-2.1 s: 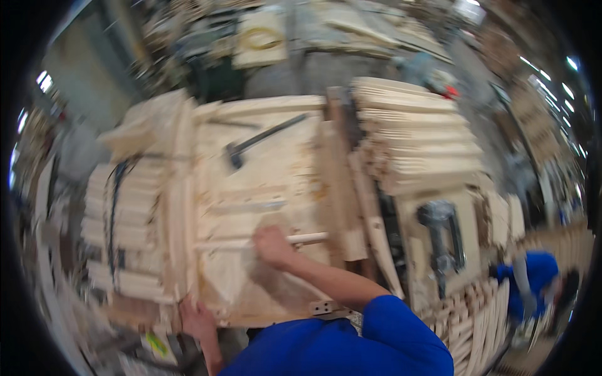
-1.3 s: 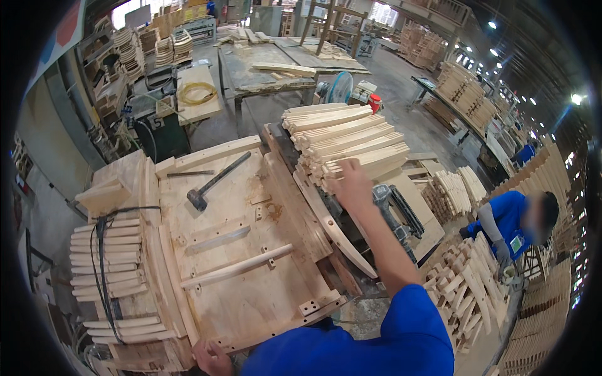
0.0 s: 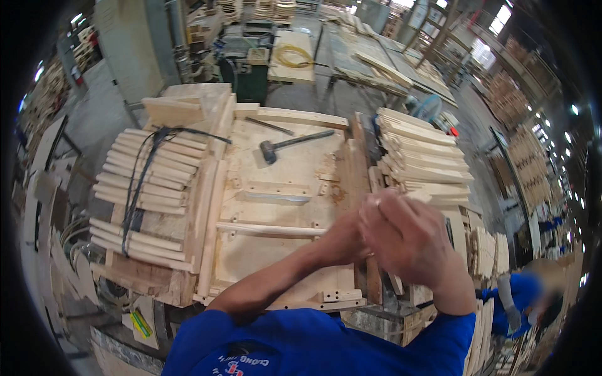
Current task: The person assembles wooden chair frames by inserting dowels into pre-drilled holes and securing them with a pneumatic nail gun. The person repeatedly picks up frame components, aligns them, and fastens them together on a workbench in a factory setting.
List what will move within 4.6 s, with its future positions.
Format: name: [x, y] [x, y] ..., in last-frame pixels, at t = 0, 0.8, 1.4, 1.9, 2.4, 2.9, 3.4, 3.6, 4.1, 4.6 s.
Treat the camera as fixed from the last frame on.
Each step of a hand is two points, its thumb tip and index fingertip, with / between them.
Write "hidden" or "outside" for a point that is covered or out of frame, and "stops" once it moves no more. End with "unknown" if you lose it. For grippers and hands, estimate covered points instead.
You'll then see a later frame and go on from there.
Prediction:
round wooden dowel: [273, 229] [273, 229] [273, 229] [273, 229] [273, 229] [273, 229] [273, 229] [285, 225] stops
flat grooved wooden rail: [404, 199] [295, 182] [286, 178] [285, 181] [302, 183] [306, 178] [288, 180] stops
curved wooden chair leg: [378, 188] [378, 188] [378, 188] [378, 188] [398, 224] [384, 229] [353, 229] [351, 226] [348, 225] [347, 223]
left hand: [382, 238]/[386, 206] [268, 178]/[278, 186] [269, 179]/[278, 186] [285, 181]/[283, 174] [290, 179]/[286, 170] [293, 176]/[289, 167] [317, 208]/[316, 199] [333, 231]/[332, 222] stops
right hand: [372, 227]/[369, 212] [302, 193]/[296, 173] [293, 186]/[290, 168] [285, 187]/[285, 174] [380, 253]/[395, 242] [359, 263]/[361, 258] [344, 272]/[355, 272] [342, 267]/[353, 267] stops

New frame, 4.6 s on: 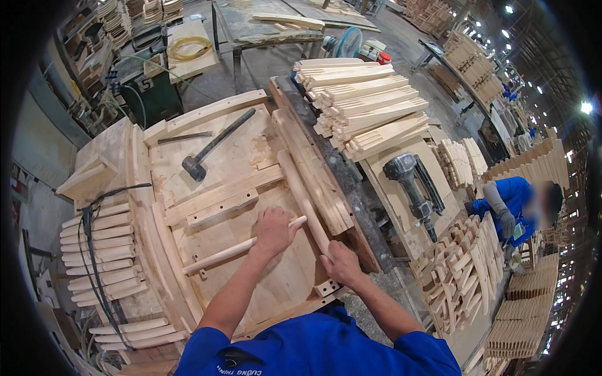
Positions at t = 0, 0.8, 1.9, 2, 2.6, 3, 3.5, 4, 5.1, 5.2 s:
pneumatic nail gun: [414, 188] [414, 188] [414, 188] [414, 188] [414, 188] [414, 184] [332, 257] [320, 252] [229, 268] [226, 266]
left hand: [296, 225]/[292, 217] [257, 202]/[239, 176] [244, 208]/[219, 186] [243, 207]/[219, 185] [245, 208]/[218, 186] [245, 202]/[219, 185] [294, 272]/[311, 268] [279, 257]/[291, 254] [212, 295]/[230, 287] [210, 292]/[227, 284]
right hand: [322, 259]/[331, 252] [332, 248]/[335, 252] [297, 296]/[299, 284] [299, 296]/[301, 285] [398, 221]/[403, 211] [405, 188]/[417, 166] [329, 286]/[323, 251] [308, 275]/[319, 249] [253, 297]/[222, 277] [249, 294]/[221, 275]

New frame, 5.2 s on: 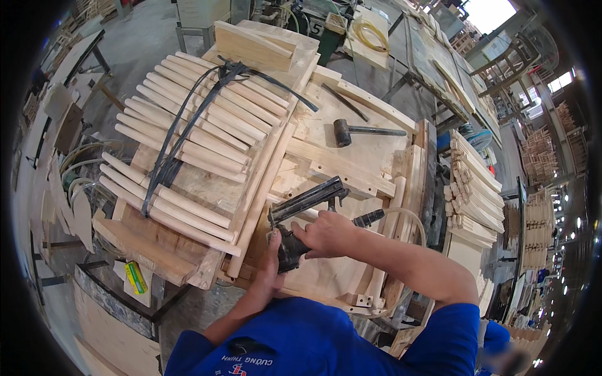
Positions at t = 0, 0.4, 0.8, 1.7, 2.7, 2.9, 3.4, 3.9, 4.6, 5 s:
round wooden dowel: [311, 214] [311, 214] [311, 214] [311, 214] [311, 214] [311, 214] [347, 217] [470, 247] [378, 348] [212, 332]
flat grooved wooden rail: [340, 166] [340, 166] [340, 166] [340, 166] [340, 166] [340, 166] [389, 169] [552, 201] [493, 289] [103, 254]
curved wooden chair leg: [261, 197] [261, 197] [261, 197] hidden hidden hidden [329, 223] [481, 341] hidden hidden
curved wooden chair leg: [390, 230] [390, 230] [390, 230] [390, 230] [378, 234] [375, 234] [410, 251] [504, 307] [461, 334] [387, 324]
pneumatic nail gun: [314, 224] [310, 217] [313, 216] [428, 283] [455, 284] stops
left hand: [274, 231]/[291, 236] [268, 223]/[286, 228] [272, 224]/[288, 228] [336, 167]/[330, 146] [358, 109]/[359, 92] [359, 112]/[362, 93] [351, 151]/[364, 126] [353, 258]/[371, 241] outside outside
right hand: [308, 259]/[300, 226] [304, 252]/[296, 219] [307, 251]/[297, 220] [404, 290]/[417, 281] [361, 268]/[371, 266] [358, 266]/[368, 264] [391, 296]/[404, 292] [458, 369]/[471, 348] outside [350, 340]/[359, 326]

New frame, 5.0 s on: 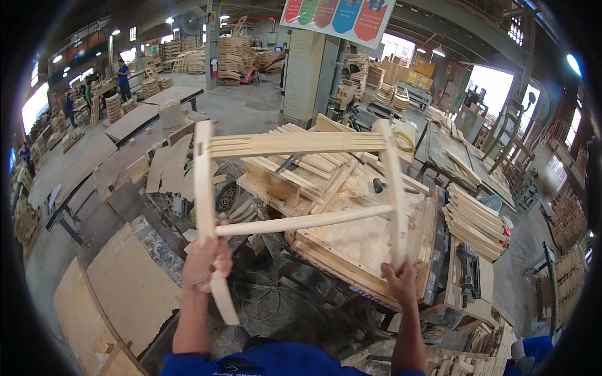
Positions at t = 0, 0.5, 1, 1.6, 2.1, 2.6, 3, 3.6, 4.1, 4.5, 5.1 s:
round wooden dowel: [303, 222] [187, 272] [131, 281] [137, 279] stops
flat grooved wooden rail: [296, 143] [162, 227] [113, 254] [123, 258] stops
curved wooden chair leg: [205, 221] [123, 289] [99, 304] [106, 288] stops
curved wooden chair leg: [400, 207] [244, 230] [159, 249] [160, 262] stops
small cardboard scrap: hidden hidden [221, 180] [221, 180] [221, 181] [215, 182] [294, 259] [375, 248] hidden hidden hidden
left hand: [210, 235]/[224, 224] [150, 299]/[145, 296] [108, 307]/[103, 308] [112, 297]/[100, 295] [212, 189]/[212, 183] [218, 186]/[219, 185] [285, 255]/[289, 253] [359, 247]/[358, 248] [339, 252]/[337, 249] stops
right hand: [385, 264]/[390, 259] [262, 278]/[268, 274] [178, 280]/[186, 274] [211, 303]/[215, 296] [264, 326]/[270, 327] [277, 322]/[283, 320] [301, 267]/[305, 251] [380, 253]/[376, 244] [416, 225]/[412, 220] [413, 228]/[411, 225] [415, 228]/[411, 225]

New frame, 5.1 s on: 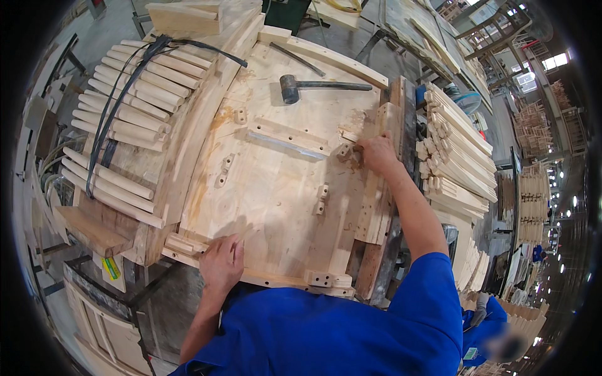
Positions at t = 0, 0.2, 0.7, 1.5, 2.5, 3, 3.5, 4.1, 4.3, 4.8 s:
small cardboard scrap: hidden hidden hidden [357, 153] [346, 163] [250, 97] [240, 111] [242, 124] [261, 126] [209, 261]
left hand: [237, 245]/[235, 237] [239, 244]/[236, 237] [238, 245]/[235, 238] [240, 244]/[237, 236] [240, 242]/[239, 238] [242, 242]/[238, 237] [243, 243]/[239, 240] [242, 242]/[239, 239] [245, 241]/[242, 239] [223, 295]/[218, 285]
right hand: [366, 156]/[359, 149] [368, 155]/[361, 149] [367, 152]/[360, 143] [362, 155]/[357, 149] [350, 168]/[344, 166] [251, 96]/[249, 96] [236, 105]/[236, 103] [236, 128]/[242, 128] [249, 130]/[255, 133] [197, 273]/[191, 273]

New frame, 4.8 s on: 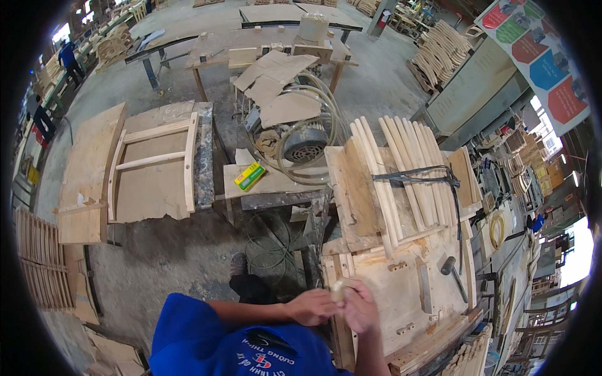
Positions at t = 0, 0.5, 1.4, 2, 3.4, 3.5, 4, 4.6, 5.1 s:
small cardboard scrap: [340, 290] [256, 165] hidden hidden hidden hidden hidden hidden hidden
curved wooden chair leg: hidden hidden hidden hidden outside outside outside [381, 286] [377, 267]
curved wooden chair leg: hidden hidden hidden hidden outside outside outside [360, 356] [391, 366]
left hand: [337, 316]/[341, 308] [205, 251]/[206, 250] [182, 247]/[183, 246] [212, 316]/[216, 313] [226, 364]/[236, 367] outside outside [316, 291]/[328, 285] [324, 272]/[338, 266]
right hand: [347, 290]/[344, 285] [257, 162]/[259, 160] [225, 209]/[228, 207] outside outside outside outside [297, 354]/[310, 362] [368, 370]/[371, 375]

